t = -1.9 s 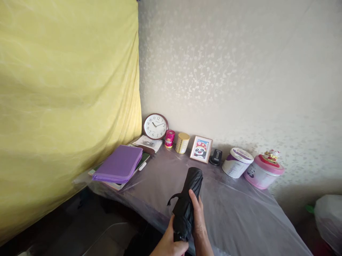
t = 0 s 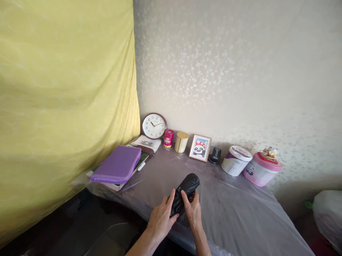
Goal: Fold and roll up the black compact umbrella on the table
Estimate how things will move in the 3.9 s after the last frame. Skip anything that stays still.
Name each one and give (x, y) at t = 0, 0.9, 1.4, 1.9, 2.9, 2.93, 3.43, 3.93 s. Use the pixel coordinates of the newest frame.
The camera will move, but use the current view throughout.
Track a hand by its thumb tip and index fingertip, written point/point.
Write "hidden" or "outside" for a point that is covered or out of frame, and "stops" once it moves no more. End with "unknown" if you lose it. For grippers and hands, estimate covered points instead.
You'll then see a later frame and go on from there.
black compact umbrella: (184, 193) (181, 194) (179, 197) (178, 198) (176, 196) (176, 195) (172, 190) (171, 189)
left hand: (174, 214)/(174, 190) (171, 216)/(178, 199) (169, 220)/(172, 196) (158, 223)/(172, 199) (160, 214)/(161, 193) (159, 212)/(159, 192) (146, 210)/(161, 189) (149, 200)/(154, 183)
right hand: (183, 192)/(190, 188) (181, 195)/(180, 196) (178, 188)/(178, 188) (180, 191)/(176, 186) (215, 210)/(212, 206) (215, 210)/(212, 206) (215, 211)/(210, 207) (214, 212)/(209, 207)

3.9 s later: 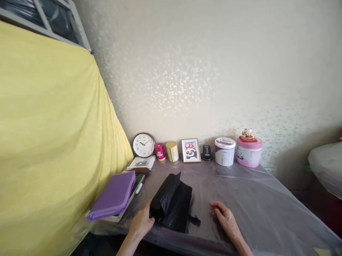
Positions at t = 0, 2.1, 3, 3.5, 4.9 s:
black compact umbrella: (170, 200) (186, 198) (192, 205) stops
left hand: (149, 218)/(152, 200) (178, 219)/(174, 204) (180, 227)/(177, 208) (174, 232)/(172, 207) (182, 232)/(184, 208)
right hand: (214, 208)/(209, 205) (212, 217)/(213, 220) (205, 195)/(199, 193) (202, 198)/(197, 184) (179, 189)/(178, 190)

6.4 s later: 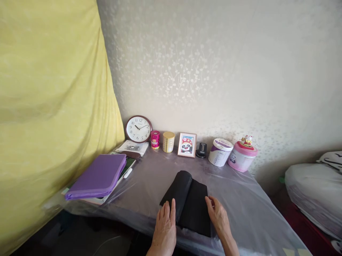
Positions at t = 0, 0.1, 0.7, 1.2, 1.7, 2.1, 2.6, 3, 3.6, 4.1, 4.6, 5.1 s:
left hand: (165, 223)/(173, 201) (166, 222)/(173, 201) (168, 223)/(172, 202) (169, 223)/(171, 208) (174, 217)/(177, 208) (176, 215)/(179, 203) (174, 215)/(178, 199) (174, 220)/(174, 201) (167, 226)/(173, 201) (168, 226)/(173, 201) (168, 227)/(172, 203) (169, 224)/(170, 205)
right hand: (208, 198)/(207, 199) (206, 200)/(205, 201) (187, 187)/(187, 188) (175, 185)/(176, 181) (170, 187)/(167, 193) (173, 191)/(168, 192) (178, 181)/(174, 179) (181, 173)/(177, 176) (206, 196)/(205, 197) (200, 194)/(199, 195) unknown

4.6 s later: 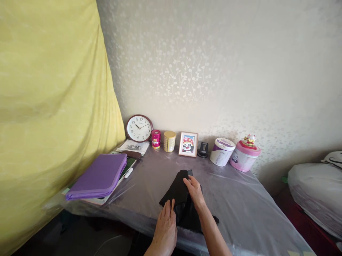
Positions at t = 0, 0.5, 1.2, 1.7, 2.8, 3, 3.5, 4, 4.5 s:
left hand: (170, 228)/(174, 203) (171, 225)/(171, 205) (177, 214)/(180, 200) (177, 216)/(180, 197) (175, 216)/(175, 197) (178, 215)/(175, 197) (175, 214)/(174, 197) (172, 218)/(174, 197) (174, 217)/(173, 202)

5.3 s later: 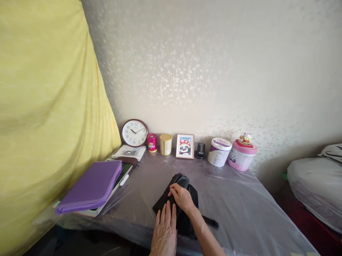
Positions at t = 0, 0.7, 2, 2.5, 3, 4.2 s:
black compact umbrella: (178, 203) (177, 204) (189, 200) (182, 198) (183, 202) (183, 204)
left hand: (173, 226)/(175, 206) (165, 235)/(171, 204) (162, 226)/(166, 194) (166, 222)/(166, 202) (170, 229)/(167, 202) (168, 232)/(167, 205)
right hand: (173, 189)/(168, 189) (180, 177)/(176, 175) unknown

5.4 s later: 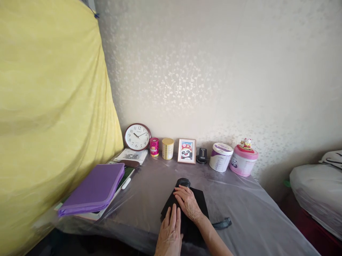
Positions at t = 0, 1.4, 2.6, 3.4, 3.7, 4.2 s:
left hand: (174, 237)/(180, 210) (166, 247)/(175, 210) (168, 240)/(169, 215) (173, 233)/(177, 211) (173, 234)/(177, 211) (172, 233)/(175, 209)
right hand: (177, 196)/(173, 195) (198, 205)/(198, 208) (172, 193)/(170, 200) (179, 196)/(174, 194) (179, 184)/(175, 182) (194, 182)/(192, 181)

